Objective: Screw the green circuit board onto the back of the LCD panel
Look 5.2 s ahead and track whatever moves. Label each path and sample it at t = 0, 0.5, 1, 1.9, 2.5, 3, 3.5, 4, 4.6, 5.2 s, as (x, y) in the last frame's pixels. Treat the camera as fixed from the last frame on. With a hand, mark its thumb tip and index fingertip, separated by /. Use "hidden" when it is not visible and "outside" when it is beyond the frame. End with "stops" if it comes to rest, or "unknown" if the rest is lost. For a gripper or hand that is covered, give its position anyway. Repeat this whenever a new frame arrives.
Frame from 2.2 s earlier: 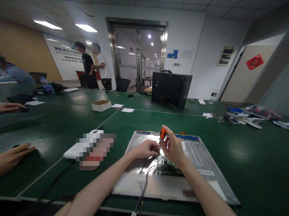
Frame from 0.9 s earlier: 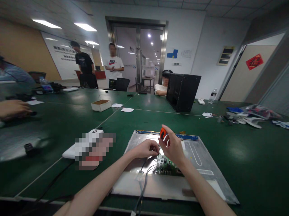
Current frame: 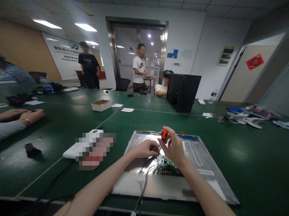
right hand: (161, 139)/(162, 128) (162, 139)/(162, 127) (162, 139)/(166, 130) (160, 138)/(164, 129) (161, 138)/(164, 130) (163, 138)/(164, 128) (156, 133)/(159, 134) (158, 132)/(160, 133) (157, 135)/(159, 133) (156, 137)/(159, 135)

